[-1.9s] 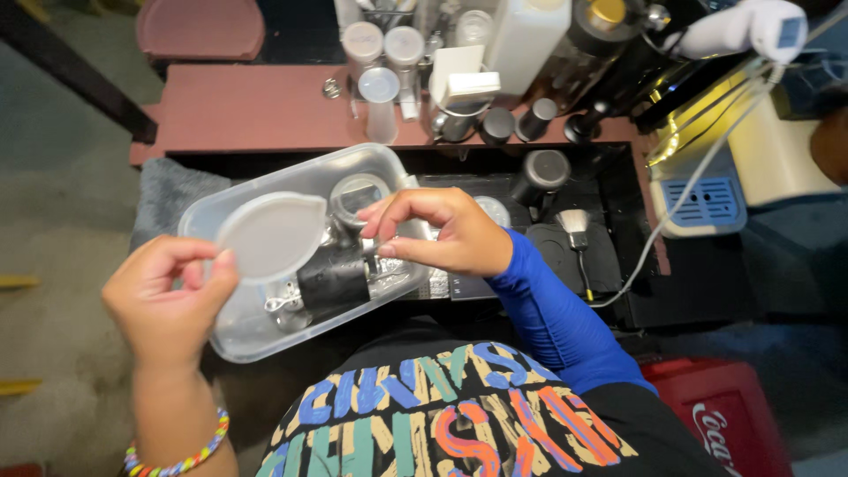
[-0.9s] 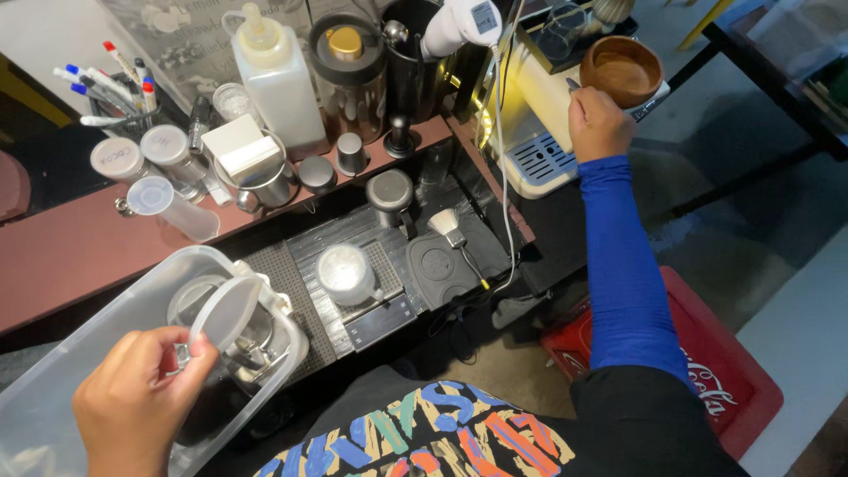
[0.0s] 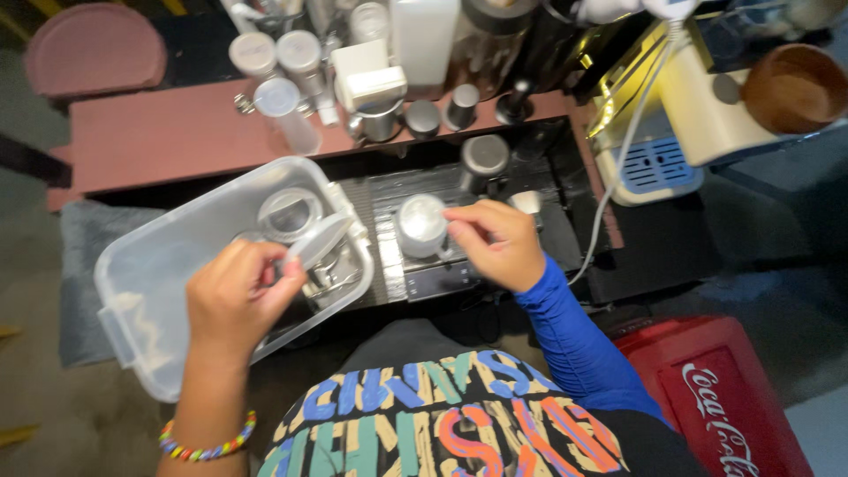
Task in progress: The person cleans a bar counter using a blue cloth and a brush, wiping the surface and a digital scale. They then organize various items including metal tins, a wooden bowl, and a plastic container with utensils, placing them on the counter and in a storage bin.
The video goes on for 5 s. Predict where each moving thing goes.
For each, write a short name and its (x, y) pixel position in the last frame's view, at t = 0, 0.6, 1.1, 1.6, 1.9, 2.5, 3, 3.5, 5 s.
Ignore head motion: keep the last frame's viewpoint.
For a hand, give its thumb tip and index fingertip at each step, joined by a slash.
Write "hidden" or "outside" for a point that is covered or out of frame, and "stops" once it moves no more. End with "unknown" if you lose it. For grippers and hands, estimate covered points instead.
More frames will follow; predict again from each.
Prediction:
translucent round plastic lid: (318, 240) (361, 319) (432, 222) (425, 229) (405, 230) (418, 221) stops
black coffee knock box: (267, 309) (267, 309) (267, 309) (276, 313) (216, 298) (177, 371) (367, 326) (662, 263) (526, 171)
white-bristled brush with black handle: (527, 208) (527, 208) (527, 208) (527, 208) (527, 208) (527, 208) (527, 208) (541, 220) (480, 258)
left hand: (294, 261)/(280, 264) (307, 346)/(301, 331) (217, 314)/(200, 300) (261, 350)/(256, 276) (199, 348)/(167, 269) (64, 426)/(171, 304) (324, 328)/(343, 280) (539, 274)/(537, 259) (462, 326)/(455, 318)
right hand: (462, 224)/(458, 210) (360, 374)/(319, 287) (390, 252)/(413, 195) (388, 252)/(414, 198) (361, 280)/(375, 219) outside/(150, 331) (383, 400)/(408, 269) (651, 294)/(733, 241) (511, 192)/(552, 144)

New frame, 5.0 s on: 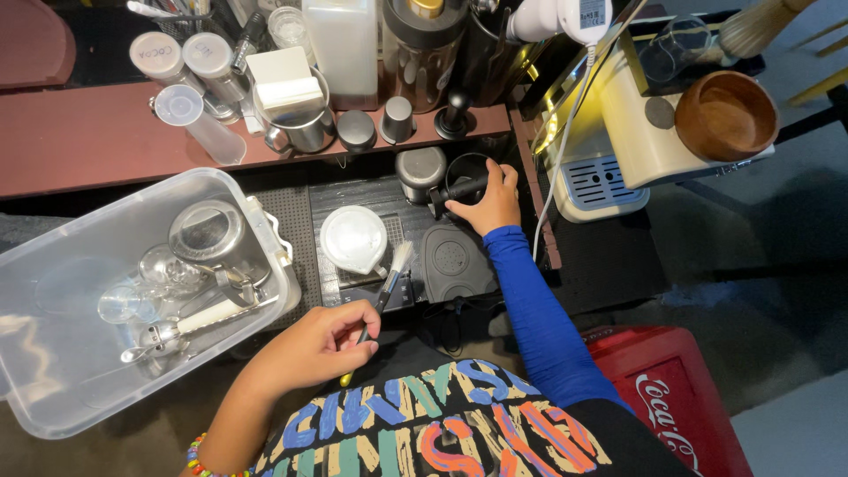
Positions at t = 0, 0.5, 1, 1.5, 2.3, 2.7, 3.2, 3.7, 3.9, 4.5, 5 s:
white-bristled brush with black handle: (390, 282) (378, 265) (342, 251) (409, 171) outside outside hidden hidden hidden hidden hidden
clear plastic bin with utensils: (139, 302) (139, 302) (139, 302) (139, 302) (139, 302) (139, 302) (153, 294) (158, 314) (137, 350) (140, 414) (163, 411)
stainless steel milk pitcher: (212, 237) (212, 237) (212, 237) (212, 237) (212, 237) (212, 237) (212, 241) (220, 248) (171, 264) (30, 180) (116, 212)
small dark metal pitcher: (420, 171) (420, 171) (401, 164) (393, 169) (378, 177) stops
left hand: (372, 353)/(367, 343) (363, 339)/(356, 330) (334, 324)/(328, 316) (370, 268)/(366, 258) (214, 299)/(160, 262) (195, 287)/(155, 284) (40, 342)/(1, 357) (53, 365)/(45, 353) (25, 413)/(15, 399) outside outside
right hand: (450, 205)/(491, 158) (414, 207)/(454, 161) (381, 190)/(431, 148) (415, 205)/(406, 194) outside (258, 245)/(236, 215) (217, 296)/(222, 263) (212, 305)/(204, 292) (182, 330)/(158, 320) (93, 223)/(60, 234) (153, 233)/(141, 236)

